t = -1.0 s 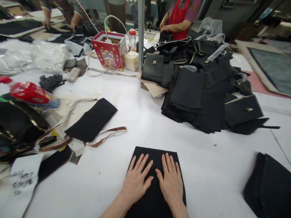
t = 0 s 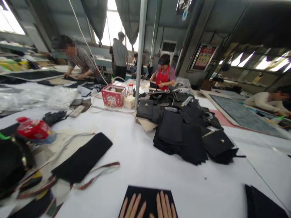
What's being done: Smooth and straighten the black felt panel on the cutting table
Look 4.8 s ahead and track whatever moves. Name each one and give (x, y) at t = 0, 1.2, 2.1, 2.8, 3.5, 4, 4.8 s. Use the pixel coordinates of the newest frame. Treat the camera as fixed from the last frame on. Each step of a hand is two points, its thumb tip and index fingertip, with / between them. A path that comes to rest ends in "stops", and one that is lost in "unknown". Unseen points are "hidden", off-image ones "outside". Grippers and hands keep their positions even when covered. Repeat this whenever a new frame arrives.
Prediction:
large black felt panel: (149, 206) outside outside outside outside outside outside
left hand: outside/(149, 202) (134, 193)/(135, 190) (133, 190)/(128, 198) (135, 189)/(128, 198) outside outside outside
right hand: (152, 202)/(154, 191) (169, 198)/(169, 195) (171, 195)/(172, 201) (172, 195)/(173, 196) outside outside unknown

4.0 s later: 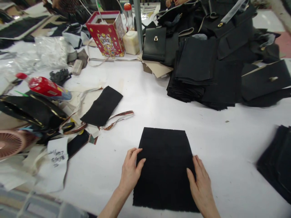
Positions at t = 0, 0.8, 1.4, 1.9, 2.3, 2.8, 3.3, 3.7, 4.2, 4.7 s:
left hand: (142, 158)/(142, 150) (143, 157)/(141, 149) (140, 168)/(137, 160) (142, 167)/(141, 164) (143, 167)/(141, 165) (142, 164)/(139, 168) (143, 162)/(140, 168) (144, 164)/(140, 160) (143, 165)/(140, 163) (143, 161)/(139, 165)

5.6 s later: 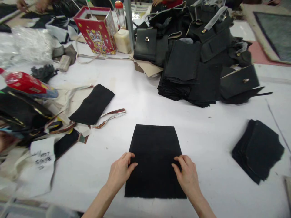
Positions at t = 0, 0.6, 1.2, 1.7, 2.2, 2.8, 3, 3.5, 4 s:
left hand: (135, 162)/(133, 158) (134, 162)/(131, 164) (135, 158)/(131, 164) (136, 158)/(131, 165) (136, 158)/(132, 164) (135, 158)/(132, 164) (135, 158)/(131, 160) (134, 150)/(127, 140) (135, 150)/(130, 145)
right hand: (175, 163)/(175, 159) (176, 165)/(176, 160) (176, 161)/(177, 158) (177, 161)/(178, 159) (177, 162)/(177, 158) (177, 161)/(177, 158) (177, 160)/(178, 156) (179, 152)/(184, 149) (177, 151)/(182, 151)

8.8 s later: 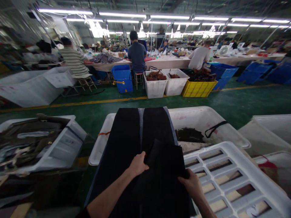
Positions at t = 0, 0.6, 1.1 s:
large black felt panel: (164, 180) (157, 162) (158, 160)
left hand: (147, 168)/(147, 159) (144, 154)/(144, 147) (144, 155)/(143, 148)
right hand: (181, 176)/(182, 172) (172, 160)/(173, 158) (171, 162)/(172, 159)

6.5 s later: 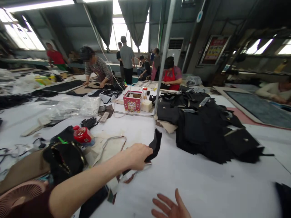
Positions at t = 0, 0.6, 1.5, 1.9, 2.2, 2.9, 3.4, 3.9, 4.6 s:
small folded black fabric piece: (154, 147) outside outside outside outside outside outside outside outside
left hand: (144, 161)/(147, 159) outside outside outside outside outside outside outside outside/(161, 217)
right hand: (175, 188)/(158, 198) outside outside outside outside outside outside outside outside

